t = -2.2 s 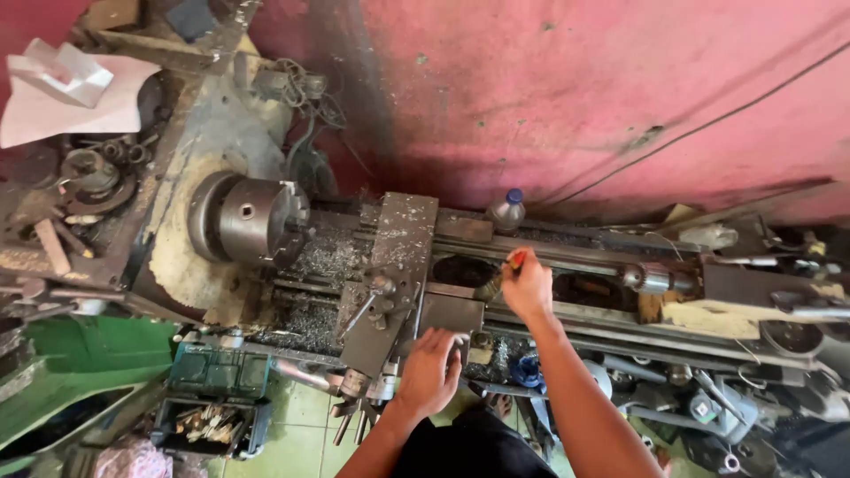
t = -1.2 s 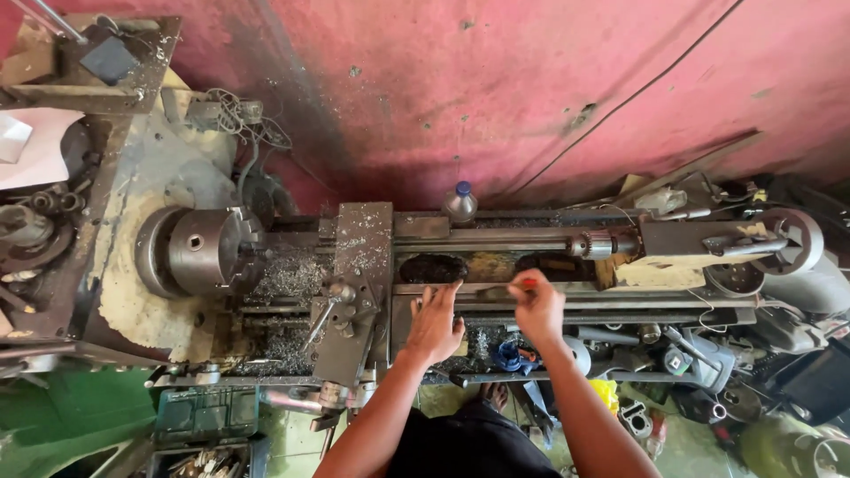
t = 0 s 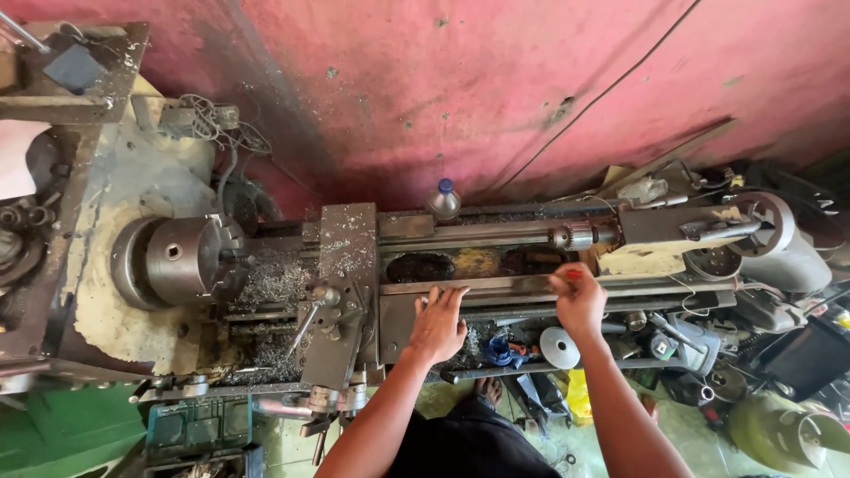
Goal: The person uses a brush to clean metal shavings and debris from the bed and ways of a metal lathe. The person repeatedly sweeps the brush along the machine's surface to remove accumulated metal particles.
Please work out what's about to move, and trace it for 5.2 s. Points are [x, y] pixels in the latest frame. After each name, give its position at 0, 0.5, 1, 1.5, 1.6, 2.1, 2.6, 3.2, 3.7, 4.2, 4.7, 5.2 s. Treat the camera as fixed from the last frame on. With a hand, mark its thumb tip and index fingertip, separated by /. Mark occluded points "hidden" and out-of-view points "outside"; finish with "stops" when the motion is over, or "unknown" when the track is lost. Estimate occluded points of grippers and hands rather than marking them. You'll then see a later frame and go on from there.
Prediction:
orange-handled paintbrush: [560, 280] [595, 281] [603, 295] [552, 287] [560, 282] [535, 292] [515, 287] [526, 279] [517, 280] [493, 283] [494, 296] [500, 284]
left hand: [462, 326]/[467, 289] [475, 322]/[476, 301] [500, 322]/[494, 310] [494, 336]/[513, 302] [476, 331]/[490, 294] [465, 323]/[484, 295] [460, 329]/[473, 291] [450, 322]/[460, 282] [450, 316]/[446, 286] [431, 347]/[424, 330] [433, 340]/[428, 319] [426, 340]/[423, 324]
right hand: [553, 277]/[558, 274] [594, 280]/[602, 278] [613, 292]/[621, 294] [560, 282]/[558, 279] [564, 282]/[565, 279] [538, 290]/[535, 291] [519, 282]/[525, 280] [526, 273]/[530, 274] [513, 271]/[512, 275] [493, 278]/[498, 277] [491, 293]/[496, 290] [503, 279]/[507, 279]

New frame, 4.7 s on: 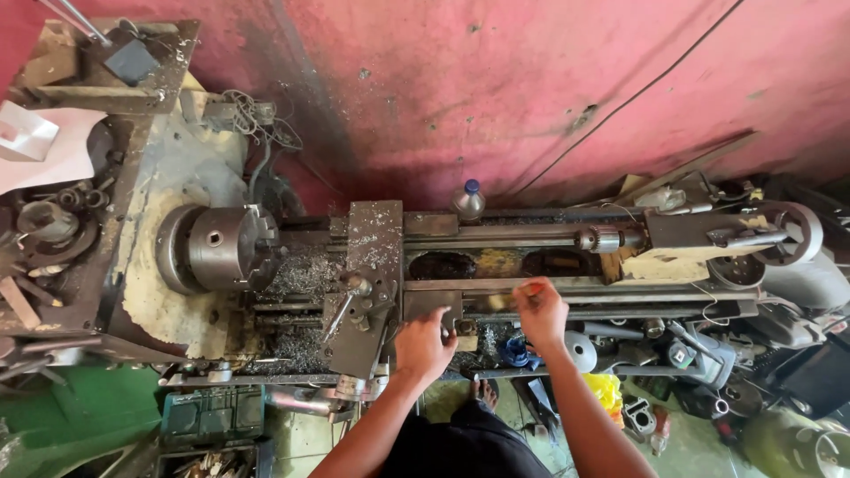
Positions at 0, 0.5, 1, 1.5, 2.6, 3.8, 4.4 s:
orange-handled paintbrush: [518, 295] [525, 283] [506, 293] [515, 281] [509, 280] [554, 280] [572, 286]
left hand: [457, 336]/[452, 315] [450, 336]/[447, 321] [456, 336]/[454, 320] [448, 323]/[447, 303] [447, 329]/[455, 311] [496, 311]/[501, 284] [502, 313]/[504, 292]
right hand: [515, 291]/[520, 288] [528, 278]/[533, 278] [507, 289]/[511, 286] [510, 280]/[510, 281] [504, 281]/[510, 277] [548, 275]/[555, 277] [568, 279]/[574, 282]

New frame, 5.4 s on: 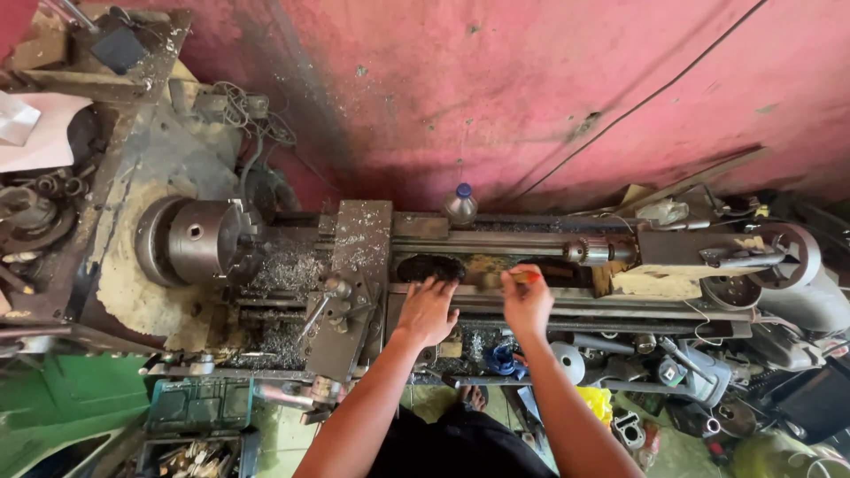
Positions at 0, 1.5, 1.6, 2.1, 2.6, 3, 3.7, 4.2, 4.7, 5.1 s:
orange-handled paintbrush: [511, 279] [521, 290] [543, 292] [504, 301] [571, 300] [469, 300] [521, 295] [444, 269] [462, 265] [440, 266]
left hand: [457, 315]/[456, 283] [445, 364]/[441, 347] [442, 366]/[445, 351] [445, 365]/[441, 348] [442, 368]/[445, 360] [450, 367]/[455, 357] [448, 367]/[447, 356] [438, 369]/[444, 360] [433, 369]/[440, 359] [429, 369]/[436, 357]
right hand: [505, 276]/[511, 274] [518, 290]/[518, 289] [535, 289]/[534, 287] [509, 309]/[498, 299] [572, 305]/[567, 296] [470, 304]/[465, 302] [527, 307]/[515, 296] [437, 270]/[437, 268] [458, 278]/[455, 269] [430, 272]/[430, 270]

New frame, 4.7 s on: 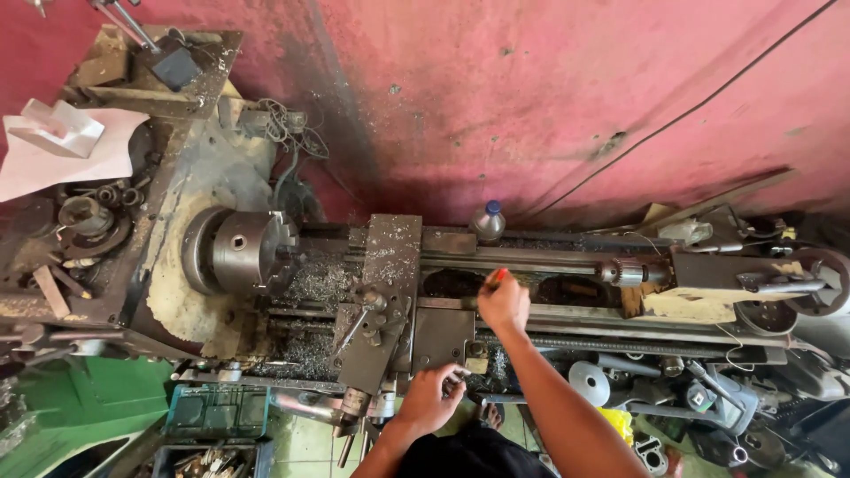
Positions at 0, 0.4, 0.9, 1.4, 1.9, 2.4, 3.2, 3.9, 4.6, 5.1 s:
orange-handled paintbrush: [493, 281] [471, 281] [540, 288] [546, 297] [529, 302] [572, 303] [606, 308] [627, 314] [559, 314] [573, 321]
left hand: [464, 385]/[471, 375] [461, 384]/[467, 373] [469, 389]/[472, 381] [475, 391]/[479, 381] [479, 390]/[485, 382] [474, 389]/[480, 379] [481, 394]/[486, 383] [477, 395]/[479, 382] [496, 377]/[491, 345] [505, 376]/[478, 344]
right hand: [489, 294]/[486, 285] [461, 287]/[461, 285] [539, 291]/[531, 289] [539, 300]/[536, 298] [519, 301]/[519, 303] [571, 307]/[566, 296] [599, 305]/[598, 301] [625, 319]/[621, 312] [558, 317]/[557, 311] [563, 320]/[565, 322]

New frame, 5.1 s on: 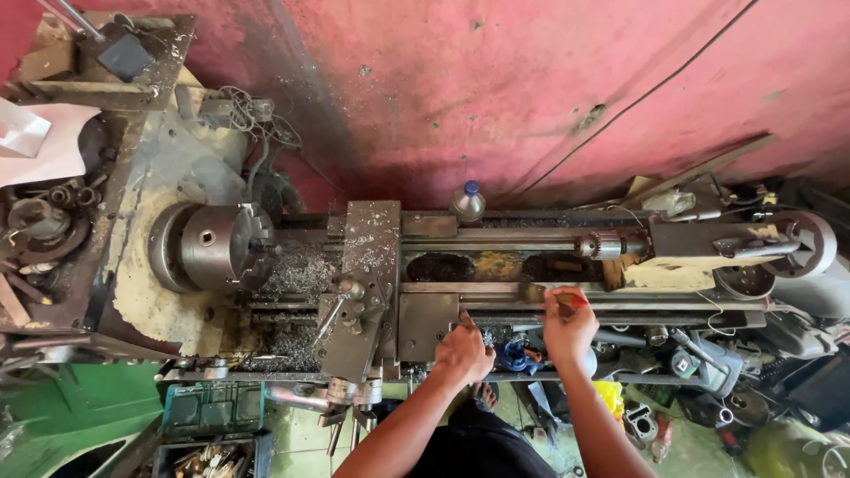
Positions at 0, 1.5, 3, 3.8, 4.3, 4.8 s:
orange-handled paintbrush: [555, 296] [534, 310] [540, 313] [532, 308] [533, 307] [496, 305]
left hand: [492, 355]/[464, 325] [491, 369]/[479, 356] [511, 367]/[483, 334] [515, 376]/[496, 344] [513, 363]/[482, 321] [516, 386]/[503, 343]
right hand: [546, 296]/[548, 297] [533, 307]/[534, 309] [537, 309]/[540, 311] [531, 305]/[535, 306] [531, 301]/[535, 305] [487, 305]/[490, 303]

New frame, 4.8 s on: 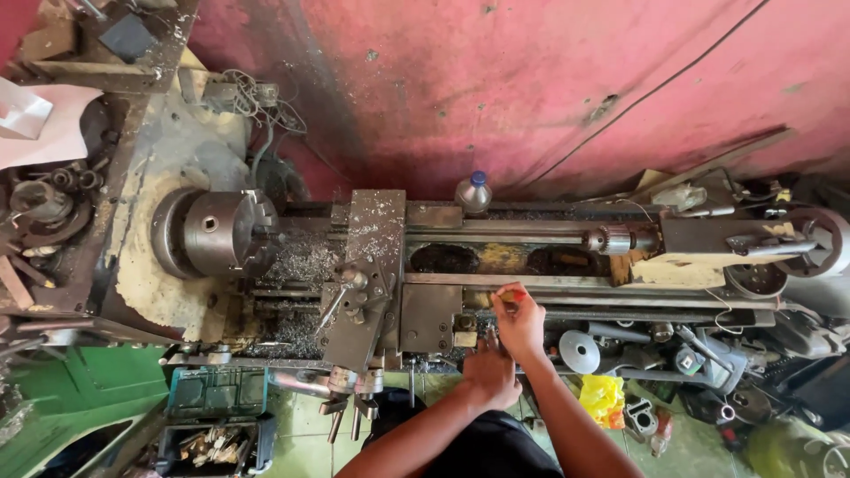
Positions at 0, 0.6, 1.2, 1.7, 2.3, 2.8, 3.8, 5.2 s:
orange-handled paintbrush: [502, 299] [552, 291] [567, 284] [529, 284] [521, 285] [526, 279] [516, 281] [532, 278]
left hand: [520, 380]/[508, 337] [528, 364]/[514, 317] [544, 361]/[509, 311] [528, 358]/[503, 320] [525, 363]/[510, 310] [512, 364]/[508, 337] [520, 365]/[506, 324] [531, 372]/[533, 328]
right hand: [493, 298]/[495, 297] [545, 289]/[549, 288] [558, 283]/[565, 280] [524, 282]/[528, 282] [521, 285]/[524, 281] [519, 279]/[522, 277] [516, 283]/[518, 276] [524, 274]/[531, 273]

